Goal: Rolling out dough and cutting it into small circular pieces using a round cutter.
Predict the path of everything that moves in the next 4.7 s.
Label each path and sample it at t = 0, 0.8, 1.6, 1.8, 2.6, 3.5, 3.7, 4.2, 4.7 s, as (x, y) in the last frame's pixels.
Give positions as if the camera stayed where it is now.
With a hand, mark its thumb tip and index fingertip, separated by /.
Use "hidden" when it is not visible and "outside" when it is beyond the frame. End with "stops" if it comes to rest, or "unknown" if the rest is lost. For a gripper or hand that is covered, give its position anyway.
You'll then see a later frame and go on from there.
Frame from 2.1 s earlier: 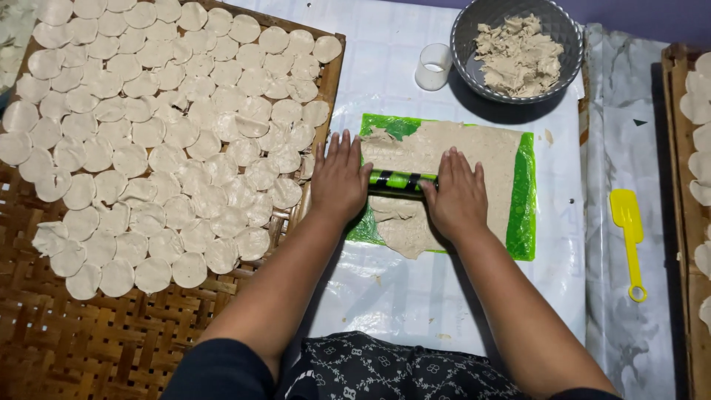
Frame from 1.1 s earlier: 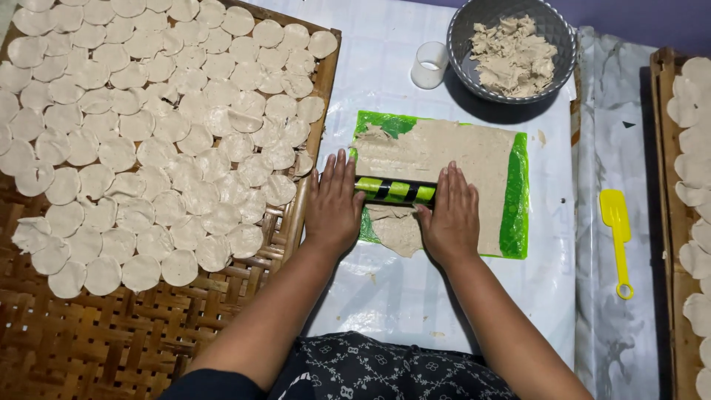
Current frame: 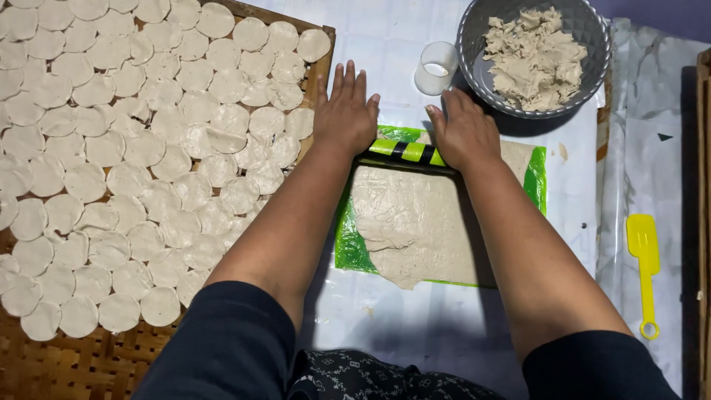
green and black striped rolling pin: (404, 152) (401, 185) (403, 199) (397, 183) (403, 179) (398, 233) (395, 241) (400, 217) (410, 228)
left hand: (375, 96)/(360, 70) (371, 158)/(354, 122) (352, 183)/(339, 146) (363, 165)/(353, 130) (349, 95)/(333, 62) (362, 216)/(357, 182) (358, 232)/(351, 194) (362, 187)/(354, 156) (367, 176)/(353, 139)
right hand: (431, 109)/(446, 92) (422, 172)/(452, 137) (420, 213)/(443, 177) (413, 196)/(446, 158) (439, 210)/(447, 177) (433, 230)/(459, 198) (425, 249)/(456, 214) (431, 198)/(451, 168) (449, 189)/(463, 164)

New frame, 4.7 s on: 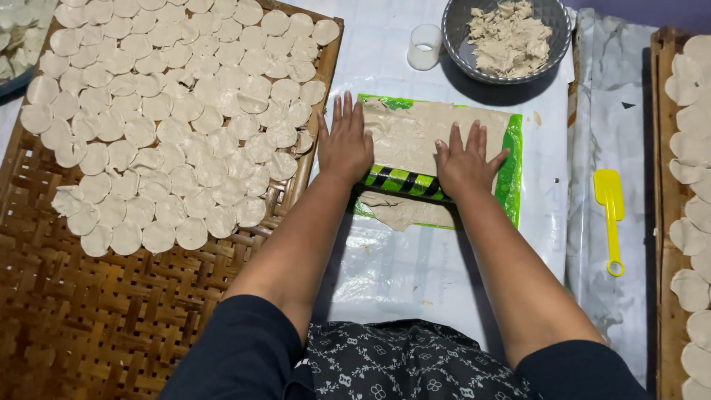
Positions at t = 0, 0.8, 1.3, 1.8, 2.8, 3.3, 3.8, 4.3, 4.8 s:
green and black striped rolling pin: (405, 183) (380, 212) (379, 232) (388, 220) (405, 184) (392, 211) (402, 172) (397, 167) (399, 145)
left hand: (366, 134)/(353, 101) (340, 196)/(332, 165) (336, 231)/(335, 203) (343, 220)/(344, 192) (370, 149)/(364, 117) (356, 219)/(350, 184) (370, 132)/(359, 102) (355, 128)/(348, 98) (371, 122)/(359, 97)
right hand: (440, 144)/(454, 124) (404, 217)/(425, 181) (431, 257)/(422, 225) (435, 249)/(431, 218) (432, 153)/(441, 129) (420, 229)/(441, 193) (430, 137)/(446, 112) (437, 166)/(442, 149) (415, 139)/(436, 116)

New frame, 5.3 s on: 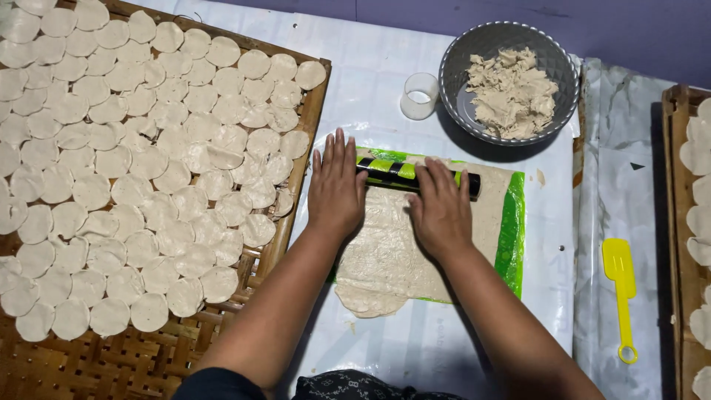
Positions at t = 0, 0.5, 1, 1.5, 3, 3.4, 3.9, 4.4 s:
green and black striped rolling pin: (409, 174) (412, 147) (397, 122) (406, 200) (399, 280) (382, 318) (540, 237) (556, 224)
left hand: (365, 173)/(350, 140) (373, 120)/(359, 101) (311, 121)/(304, 95) (358, 183)/(345, 151) (368, 249)/(356, 211) (362, 316)/(351, 273) (364, 323)/(360, 283) (366, 323)/(367, 296)
right hand: (411, 189)/(423, 164) (398, 158)/(426, 128) (415, 160)/(428, 136) (399, 200)/(420, 165) (406, 272)/(423, 232) (422, 327)/(412, 290) (511, 281)/(541, 261) (607, 271)/(623, 262)

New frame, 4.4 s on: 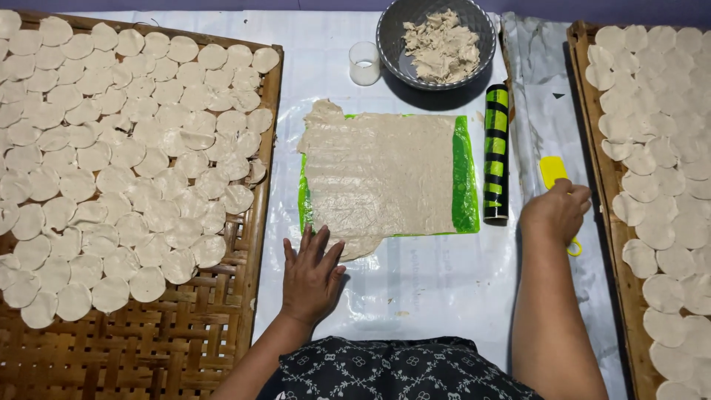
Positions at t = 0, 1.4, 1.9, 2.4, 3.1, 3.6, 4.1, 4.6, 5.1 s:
green and black striped rolling pin: (497, 153) (497, 153) (497, 153) (497, 153) (497, 153) (497, 153) (497, 153) (483, 155) (334, 213)
yellow plastic spatula: (561, 202) (399, 230) (415, 250) (383, 223) (347, 167) (362, 186) (549, 207) stops
small trimmed piece of dough: (358, 248) (358, 248) (358, 248) (330, 228) (310, 204) (308, 204) (308, 204) (308, 204) hidden
left hand: (344, 266)/(342, 243) (338, 258)/(337, 247) (329, 254)/(332, 245) (291, 241)/(306, 232) (286, 245)/(291, 228) (287, 245)/(295, 229) (287, 245)/(296, 233) (267, 240)/(286, 230) (285, 207)/(286, 180)
right hand: (546, 193)/(557, 183) (401, 232)/(396, 226) (405, 251)/(415, 254) (376, 231)/(385, 224) (348, 173)/(352, 175) (369, 197)/(356, 171) (546, 205)/(557, 189) (470, 189)/(498, 179) (378, 233)/(367, 200)

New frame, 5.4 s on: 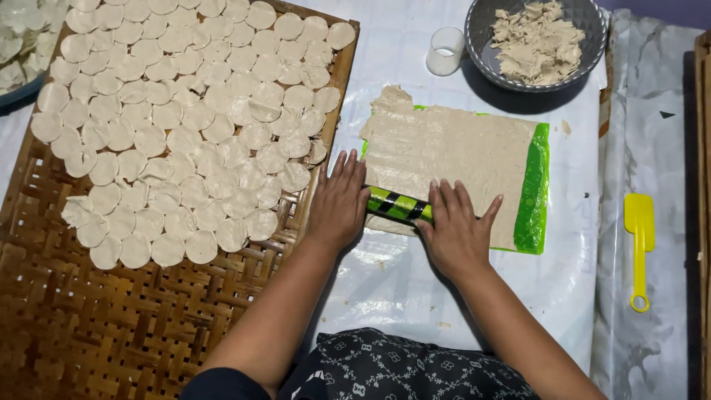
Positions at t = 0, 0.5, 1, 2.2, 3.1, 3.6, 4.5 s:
green and black striped rolling pin: (402, 208) (416, 169) (409, 152) (411, 244) (430, 180) (436, 168) (440, 173)
left hand: (367, 188)/(360, 159) (381, 111)/(365, 85) (347, 76)/(342, 55) (360, 243)/(346, 206) (392, 180)/(382, 146) (401, 153)/(388, 122) (410, 166)/(391, 134)
right hand: (419, 221)/(435, 185) (447, 123)/(462, 109) (432, 184)/(427, 152) (429, 269)/(430, 231) (449, 189)/(468, 158) (453, 164)/(466, 135) (448, 188)/(470, 152)

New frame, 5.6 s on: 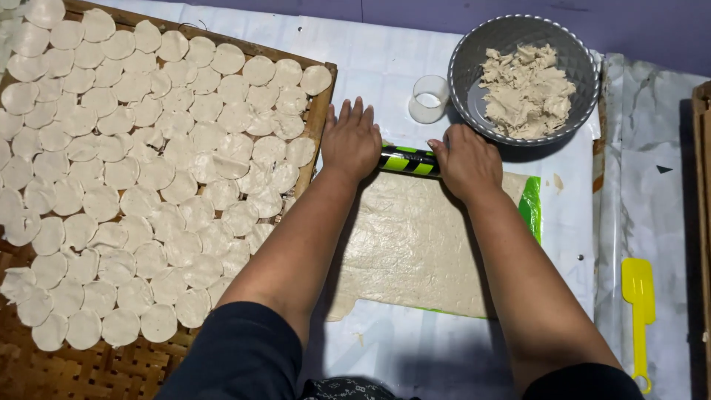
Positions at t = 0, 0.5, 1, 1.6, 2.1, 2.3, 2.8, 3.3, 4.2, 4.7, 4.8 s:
green and black striped rolling pin: (411, 162) (399, 145) (400, 200) (409, 163) (405, 243) (401, 221) (401, 241) (398, 253) (392, 255) stops
yellow plastic spatula: (639, 319) (639, 319) (639, 319) (639, 319) (639, 319) (639, 319) (639, 319) (644, 305) (436, 162) (391, 140) (395, 135)
left hand: (375, 126)/(367, 105) (341, 86)/(334, 62) (366, 198)/(352, 164) (368, 107)/(363, 81) (358, 224)/(344, 189) (366, 180)/(354, 149) (361, 231)/(349, 193) (367, 240)/(354, 215) (368, 224)/(365, 206) stops
right hand: (430, 142)/(450, 143) (431, 161)/(433, 138) (416, 221)/(423, 186) (421, 187)/(428, 153) (409, 261)/(410, 223) (411, 208)/(424, 175) (404, 258)/(424, 215) (629, 311)/(647, 302) (436, 167)/(435, 156) (394, 141)/(390, 139) (397, 138)/(394, 133)

